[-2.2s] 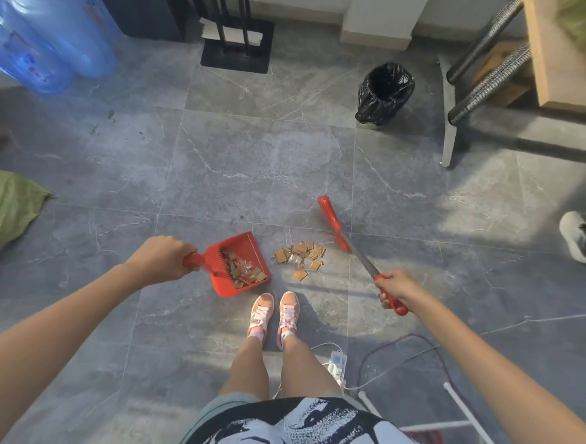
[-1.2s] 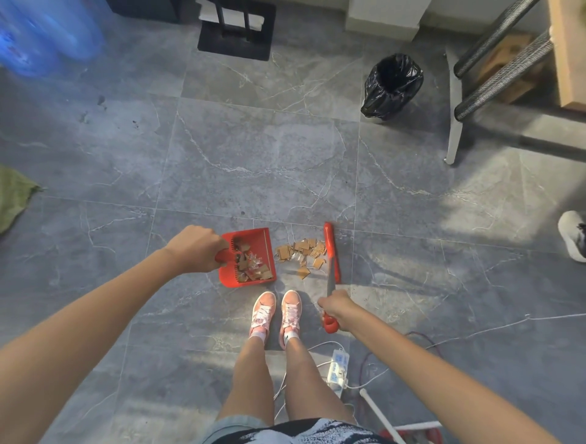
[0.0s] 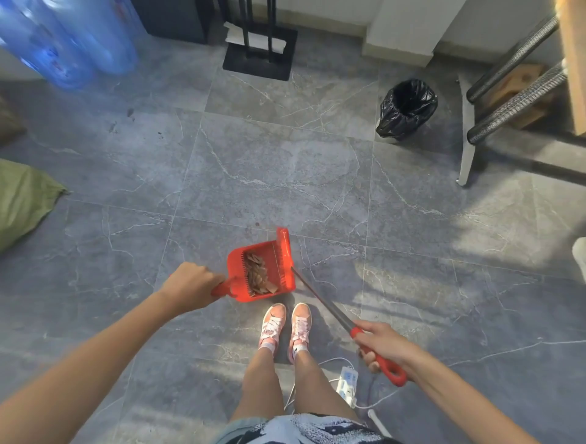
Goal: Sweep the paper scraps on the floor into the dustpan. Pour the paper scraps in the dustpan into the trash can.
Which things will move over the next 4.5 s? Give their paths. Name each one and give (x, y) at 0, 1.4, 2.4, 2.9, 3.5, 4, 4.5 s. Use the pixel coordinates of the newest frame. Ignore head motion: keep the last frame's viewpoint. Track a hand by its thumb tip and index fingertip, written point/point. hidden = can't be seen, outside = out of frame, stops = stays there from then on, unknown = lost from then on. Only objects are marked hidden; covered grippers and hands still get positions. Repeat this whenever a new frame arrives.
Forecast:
red broom with metal handle: (316, 293) (329, 224) (442, 117) (425, 52) outside outside outside
red long-handled dustpan: (257, 271) (307, 203) (414, 101) (405, 37) outside outside outside
pile of brown paper scraps: (259, 276) (305, 196) (374, 136) (375, 95) (383, 59) outside outside
left hand: (212, 303)/(201, 292) (278, 187)/(265, 190) (395, 43)/(384, 50) outside outside outside outside
right hand: (357, 341)/(344, 323) (356, 270)/(346, 263) (466, 164)/(460, 161) (449, 92)/(432, 94) (467, 22)/(451, 26) outside outside

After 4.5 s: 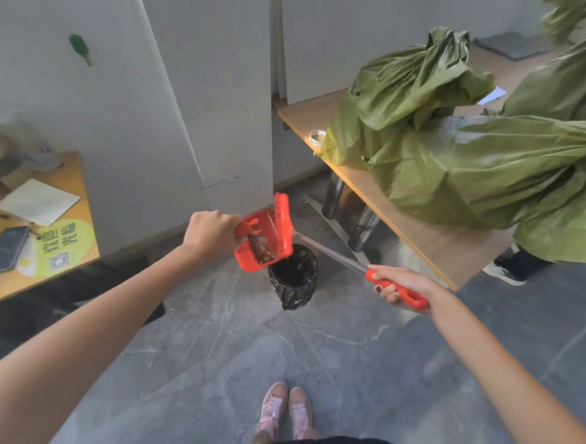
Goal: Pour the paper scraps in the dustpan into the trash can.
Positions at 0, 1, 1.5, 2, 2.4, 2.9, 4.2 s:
red broom with metal handle: (325, 250) (324, 269) (329, 275) (328, 276) (329, 272) (335, 273) (344, 250)
red long-handled dustpan: (259, 241) (279, 245) (289, 247) (282, 241) (285, 243) (290, 243) (297, 216)
pile of brown paper scraps: (261, 250) (286, 250) (295, 254) (290, 246) (290, 248) (297, 258) (290, 273)
left hand: (242, 234)/(230, 231) (238, 321)/(251, 315) (273, 305)/(266, 304) (260, 282)/(260, 290) (264, 282)/(267, 290) (277, 279)/(280, 284) (281, 246)/(277, 243)
right hand: (372, 278)/(365, 267) (341, 314)/(345, 298) (341, 323)/(347, 306) (338, 317)/(345, 301) (341, 310)/(343, 304) (348, 308)/(350, 297) (364, 284)/(369, 280)

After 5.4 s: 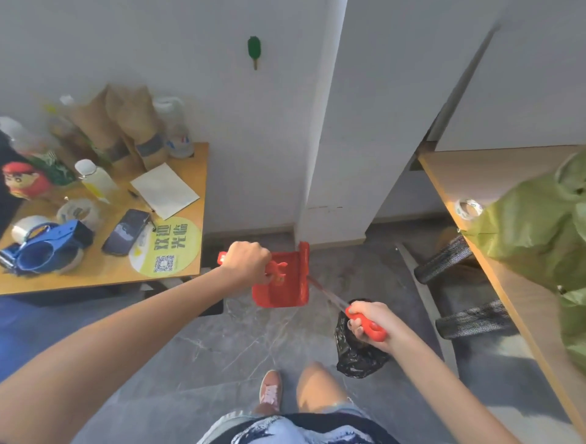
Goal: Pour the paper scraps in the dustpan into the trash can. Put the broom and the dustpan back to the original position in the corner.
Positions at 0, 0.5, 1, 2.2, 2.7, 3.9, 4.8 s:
red broom with metal handle: (323, 291) (314, 260) (299, 247) (263, 224) (259, 227) (252, 110) (255, 104)
red long-handled dustpan: (279, 280) (284, 249) (276, 245) (257, 235) (251, 236) (241, 190) (250, 164)
left hand: (274, 272)/(260, 264) (276, 254)/(268, 253) (261, 247)/(251, 249) (263, 250)/(254, 251) (254, 249)/(255, 253) (262, 114)/(244, 111) (260, 114)/(246, 113)
right hand: (349, 315)/(352, 310) (330, 283)/(331, 274) (303, 264)/(297, 266) (268, 227)/(272, 225) (264, 232)/(268, 231) (259, 49)/(261, 58) (260, 73)/(255, 77)

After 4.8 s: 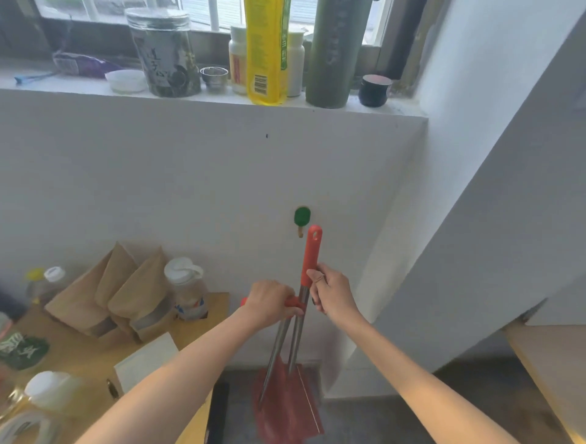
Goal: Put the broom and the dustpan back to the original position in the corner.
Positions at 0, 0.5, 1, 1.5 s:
red broom with metal handle: (301, 316) (296, 289) stops
red long-handled dustpan: (285, 403) (286, 354) (295, 342) (290, 339)
left hand: (303, 310)/(284, 306) (295, 296)/(282, 295) (296, 299)/(284, 299) (294, 295)/(283, 294)
right hand: (311, 270)/(304, 274) (303, 260)/(295, 264) stops

